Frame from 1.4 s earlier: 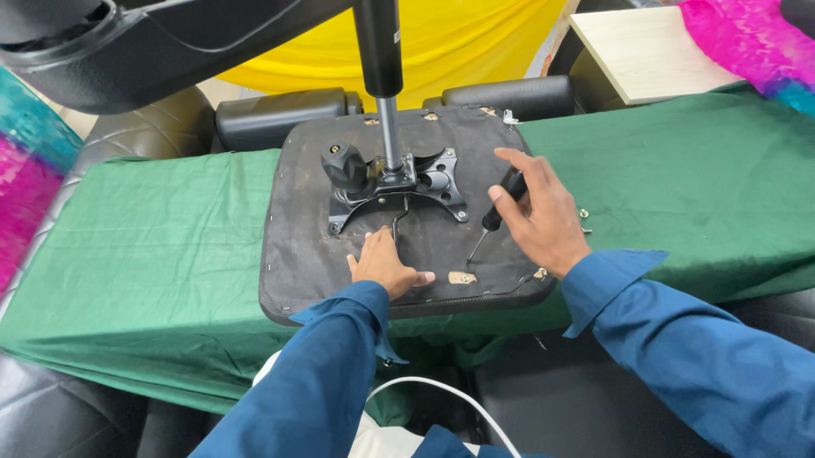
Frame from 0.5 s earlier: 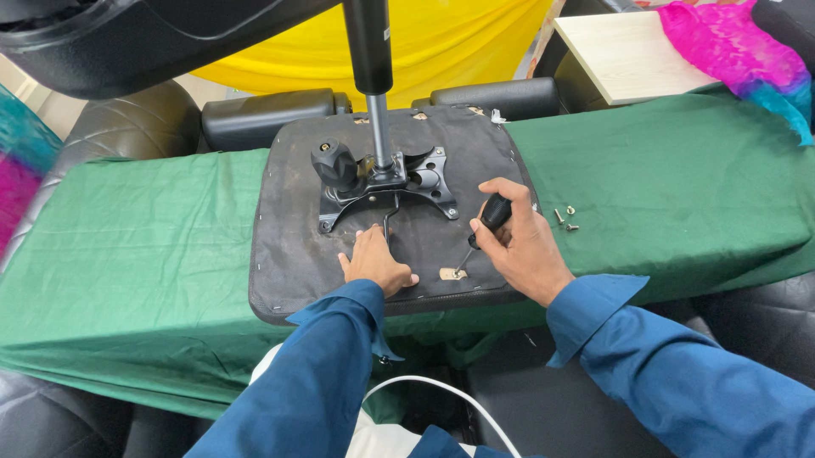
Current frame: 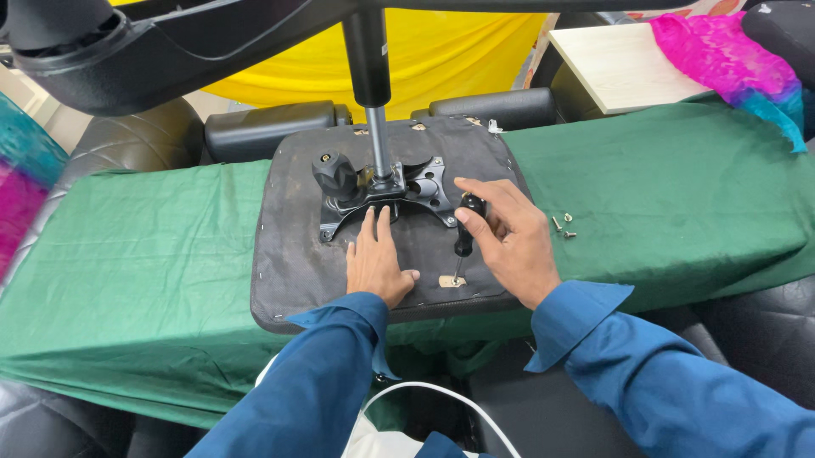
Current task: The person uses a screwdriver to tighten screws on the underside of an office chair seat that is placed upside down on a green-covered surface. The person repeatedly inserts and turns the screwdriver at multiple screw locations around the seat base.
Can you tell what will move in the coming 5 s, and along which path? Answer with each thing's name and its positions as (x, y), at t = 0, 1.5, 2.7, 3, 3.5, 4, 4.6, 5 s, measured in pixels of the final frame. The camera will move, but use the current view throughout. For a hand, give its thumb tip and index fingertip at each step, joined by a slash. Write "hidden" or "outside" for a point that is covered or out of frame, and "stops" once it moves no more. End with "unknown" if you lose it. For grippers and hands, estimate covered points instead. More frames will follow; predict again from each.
left hand: (417, 276)/(383, 207) (458, 304)/(456, 278) stops
right hand: (461, 216)/(462, 188) (489, 193)/(478, 181) (495, 194)/(483, 183) (481, 205)/(480, 184) (477, 197)/(477, 181) (485, 206)/(486, 191) (485, 201)/(485, 187) (493, 204)/(480, 187)

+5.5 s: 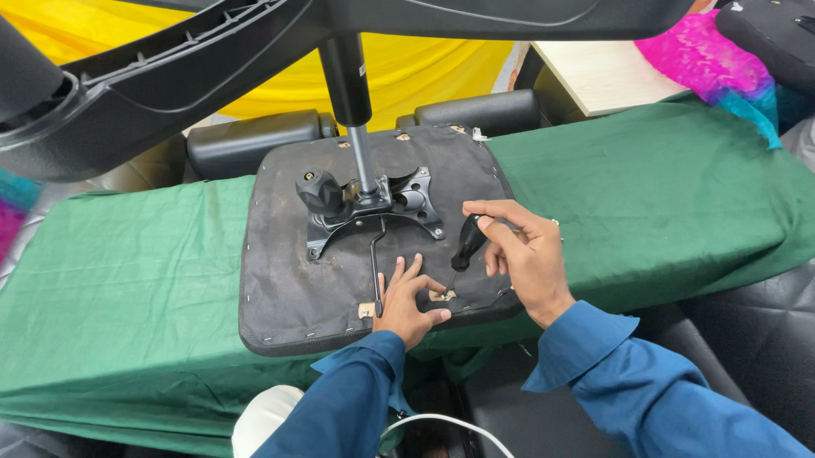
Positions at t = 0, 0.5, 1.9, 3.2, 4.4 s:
right hand: (483, 222)/(467, 211) (482, 215)/(474, 196) (466, 215)/(464, 207) (463, 217)/(466, 208) (464, 224)/(463, 203)

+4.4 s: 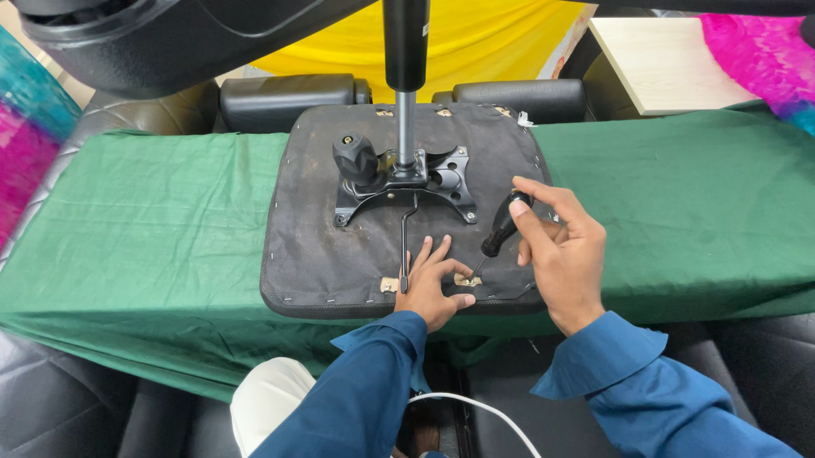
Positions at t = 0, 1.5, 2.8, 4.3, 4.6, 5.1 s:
right hand: (516, 210)/(517, 187) (509, 202)/(517, 187) (514, 205)/(516, 191) (505, 214)/(512, 193) (531, 219)/(519, 198) (519, 218)/(527, 191)

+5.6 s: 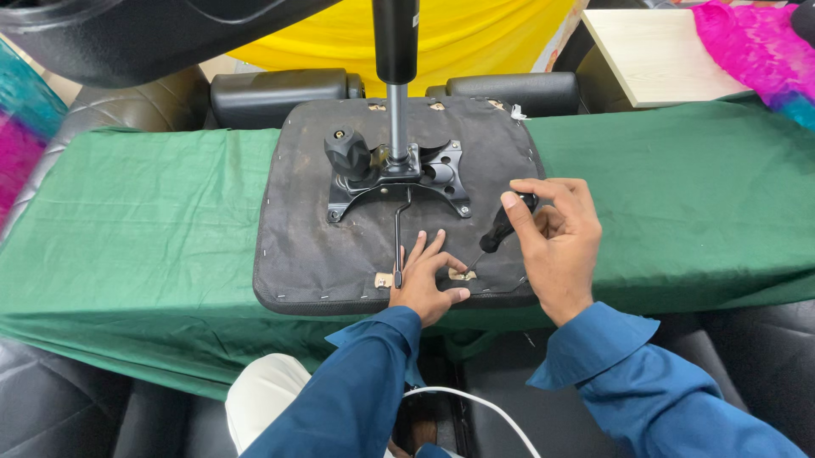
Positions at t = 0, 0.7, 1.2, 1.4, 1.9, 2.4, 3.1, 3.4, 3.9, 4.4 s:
right hand: (506, 198)/(515, 184) (508, 198)/(513, 179) (501, 197)/(504, 182) (513, 203)/(514, 176) (508, 195)/(510, 181) (511, 195)/(513, 182) (522, 199)/(519, 179) (514, 193)/(514, 180) (533, 194)/(516, 179) (526, 196)/(514, 181)

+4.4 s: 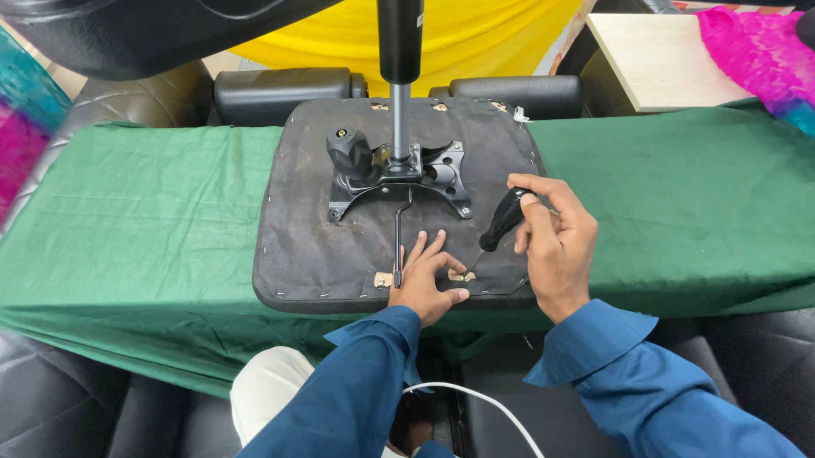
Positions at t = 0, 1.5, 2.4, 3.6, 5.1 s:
black-handled screwdriver: (498, 226) (495, 224) (496, 226) (497, 222) (503, 195)
right hand: (525, 197)/(513, 182) (518, 196)/(519, 174) (507, 194)/(509, 182) (501, 194)/(507, 180) (467, 280)/(471, 270)

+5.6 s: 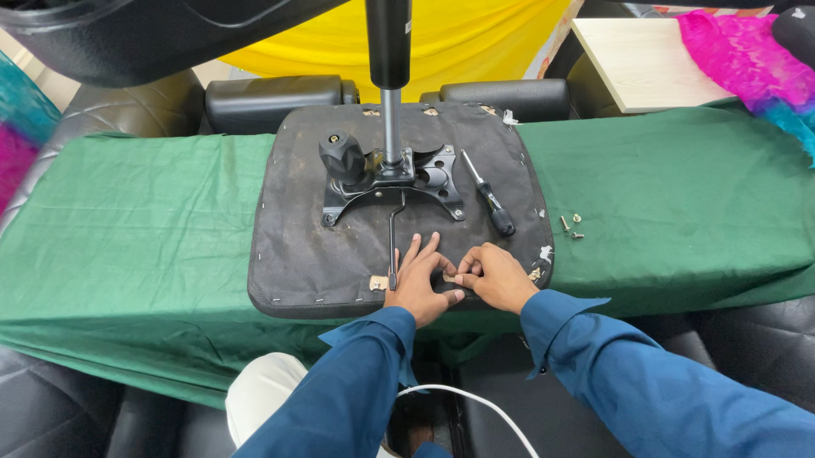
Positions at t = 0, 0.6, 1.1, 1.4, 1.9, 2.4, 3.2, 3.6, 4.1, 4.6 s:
black-handled screwdriver: (490, 198) (490, 198) (490, 198) (490, 198) (490, 198) (490, 198) (490, 198) (490, 198) (490, 198) (522, 191)
small metal screw: (457, 276) (456, 275) (455, 275) (456, 276) (457, 279) (466, 262) (570, 223) hidden hidden hidden
left hand: (461, 297)/(451, 279) (462, 300)/(455, 278) (460, 302)/(456, 280) (459, 302)/(457, 281) (461, 301)/(456, 281) (471, 298)/(454, 254) (467, 295)/(455, 238) stops
right hand: (457, 281)/(465, 271) (457, 277)/(465, 271) (457, 279)/(464, 273) (457, 279)/(466, 275) (457, 281)/(464, 275) (470, 260)/(470, 254) (574, 227)/(578, 221) (562, 236)/(561, 229) (528, 187)/(535, 188) (531, 196)/(544, 182)

